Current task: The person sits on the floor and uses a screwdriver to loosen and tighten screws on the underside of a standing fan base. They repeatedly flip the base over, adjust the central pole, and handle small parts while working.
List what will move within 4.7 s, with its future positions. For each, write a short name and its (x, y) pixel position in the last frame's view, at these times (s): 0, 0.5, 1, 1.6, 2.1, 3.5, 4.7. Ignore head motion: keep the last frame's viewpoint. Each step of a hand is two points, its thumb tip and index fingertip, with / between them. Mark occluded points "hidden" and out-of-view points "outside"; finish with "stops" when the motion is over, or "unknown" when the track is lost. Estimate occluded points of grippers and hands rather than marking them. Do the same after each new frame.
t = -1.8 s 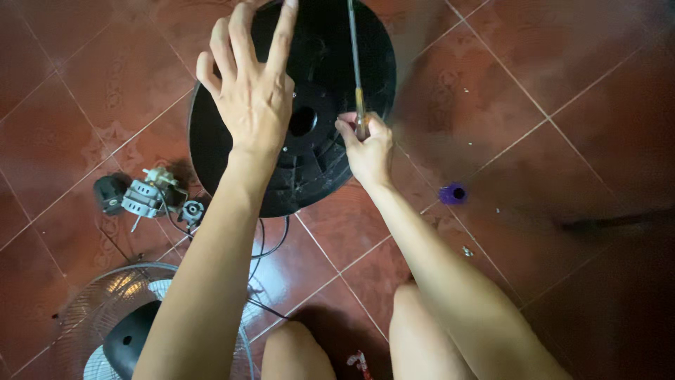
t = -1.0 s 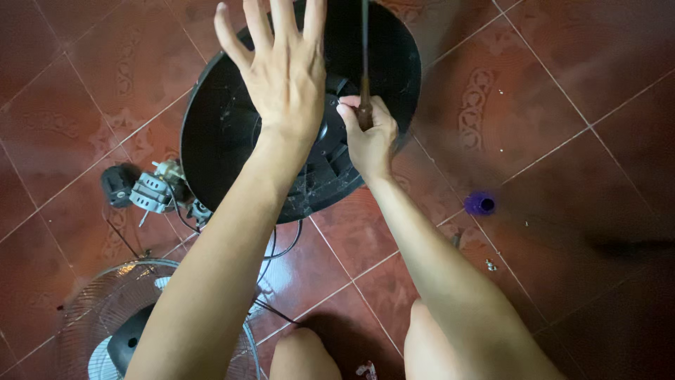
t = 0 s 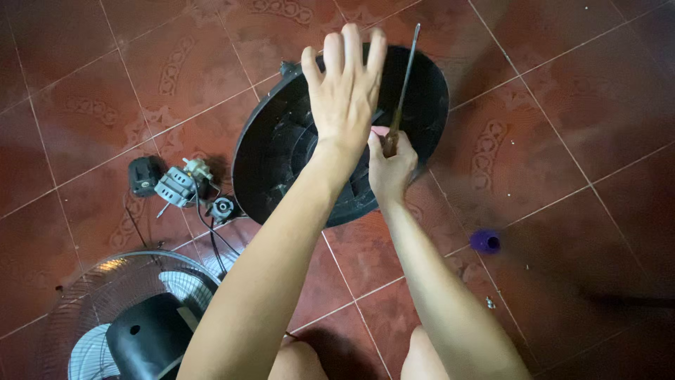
long amber-handled screwdriver: (400, 108) (386, 113) (393, 110) (392, 109) (394, 112) (402, 188) (409, 186)
right hand: (370, 132)/(374, 132) (371, 132)/(375, 128) (373, 129)/(377, 131) (370, 130)/(374, 134) (374, 132)/(375, 144) (419, 228)/(422, 206) (427, 227)/(427, 200)

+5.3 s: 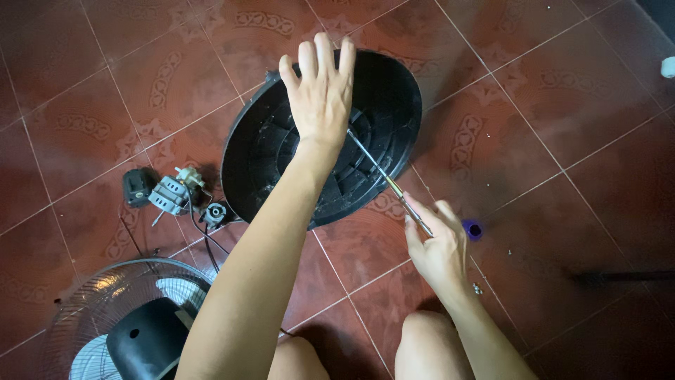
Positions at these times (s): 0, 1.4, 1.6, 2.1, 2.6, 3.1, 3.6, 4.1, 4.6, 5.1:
right hand: (410, 219)/(407, 193) (408, 217)/(409, 192) (405, 215)/(409, 189) (421, 208)/(420, 188) (415, 212)/(415, 192) (414, 211)/(414, 191) (414, 211)/(413, 191) (430, 209)/(434, 193) (432, 203)/(441, 194) (436, 201)/(444, 189)

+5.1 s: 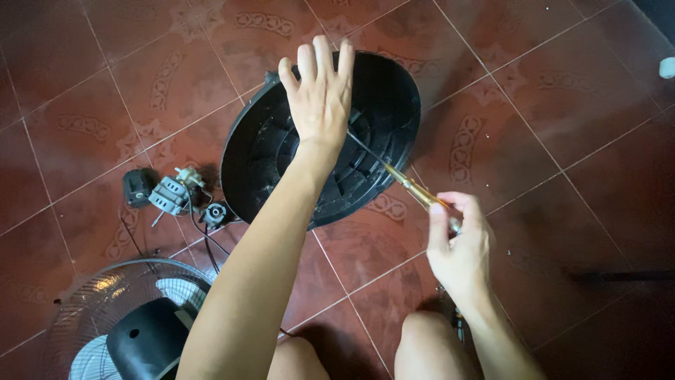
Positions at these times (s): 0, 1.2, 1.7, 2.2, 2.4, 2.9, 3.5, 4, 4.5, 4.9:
black fan base with pole: (321, 139) (320, 140) (318, 141) (313, 146) (317, 142) (326, 140) (326, 140) (326, 140) (326, 140) (334, 129)
long amber-handled screwdriver: (394, 172) (388, 180) (386, 176) (422, 188) (474, 195) (528, 238) (520, 230) (524, 213) (382, 154) (367, 144)
small silver screw: hidden hidden hidden hidden hidden hidden hidden (486, 237) (358, 183) (340, 165)
left hand: (336, 73)/(341, 39) (341, 69)/(342, 44) (340, 70)/(341, 47) (330, 84)/(339, 33) (391, 149)/(402, 109) (486, 276)/(490, 252) (495, 268)/(510, 245) (466, 251)/(464, 237) (325, 199)/(304, 186) (322, 197)/(300, 180)
right hand: (438, 203)/(446, 192) (421, 196)/(410, 212) (415, 205)/(405, 202) (441, 236)/(435, 217) (470, 245)/(482, 234) (519, 268)/(525, 266) (513, 254)/(520, 257) (487, 240)/(493, 240) (359, 185)/(362, 183) (340, 170)/(342, 168)

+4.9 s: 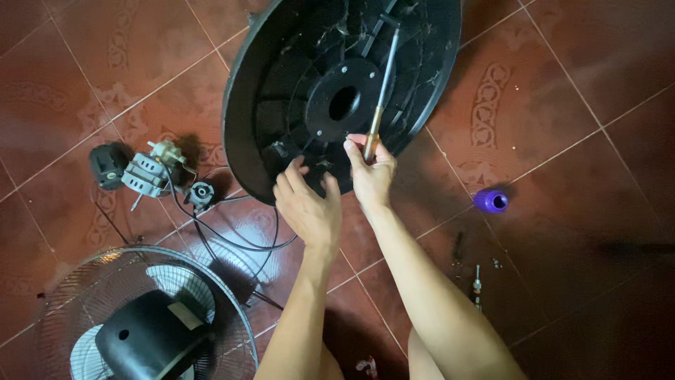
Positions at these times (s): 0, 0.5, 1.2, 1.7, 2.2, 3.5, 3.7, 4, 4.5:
long amber-handled screwdriver: (379, 109) (376, 107) (377, 105) (369, 110) (365, 110) (376, 106) (374, 105) (375, 105) (385, 152)
left hand: (328, 177)/(301, 158) (335, 143)/(329, 133) (297, 102)/(296, 73) (290, 95)/(288, 67) (288, 94)/(283, 66) (291, 96)/(286, 63) (290, 95)/(289, 64) (290, 94)/(285, 62) (289, 93)/(271, 40)
right hand: (347, 141)/(350, 139) (345, 139)/(345, 137) (343, 134)/(344, 135) (343, 138)/(346, 136) (342, 137)/(347, 137) (341, 131)/(344, 138) (341, 131)/(339, 140) (344, 131)/(345, 136) (385, 194)/(389, 179)

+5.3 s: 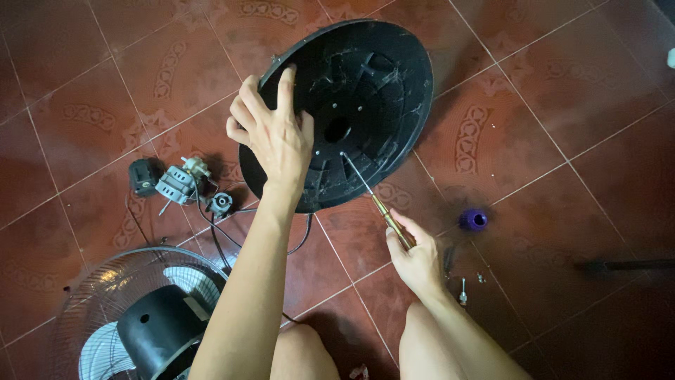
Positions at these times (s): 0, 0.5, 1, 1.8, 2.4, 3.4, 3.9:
right hand: (391, 232)/(394, 214) (389, 230)/(393, 212) (391, 229)/(395, 212) (391, 232)/(395, 213) (390, 231)/(391, 210) (392, 218)/(393, 208) (403, 204)/(396, 210)

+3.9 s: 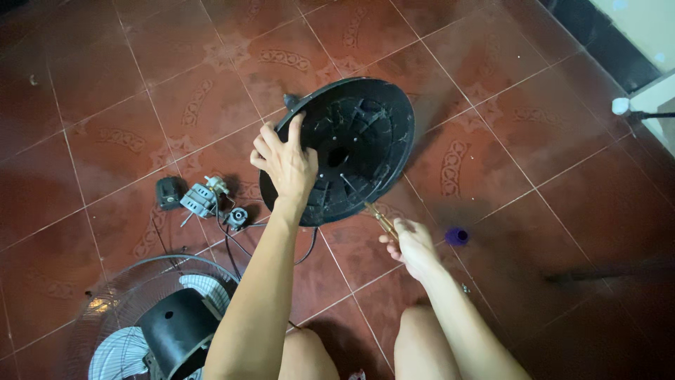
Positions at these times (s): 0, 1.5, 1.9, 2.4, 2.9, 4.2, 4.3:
black fan base with pole: (336, 152) (335, 151) (349, 158) (359, 176) (380, 214) (376, 242) (376, 247)
long amber-handled screwdriver: (373, 210) (374, 208) (378, 213) (463, 215) (493, 195) (414, 124) (412, 126)
left hand: (307, 155)/(301, 114) (305, 150)/(294, 127) (306, 146)/(292, 136) (318, 182)/(306, 179) (351, 240)/(347, 235) (355, 305)/(366, 251) (355, 296)/(366, 246)
right hand: (396, 221)/(389, 226) (388, 213)/(384, 210) (391, 223)/(387, 221) (447, 243)/(454, 251) (467, 203)/(474, 207) (370, 173)/(384, 167) (369, 173)/(384, 164)

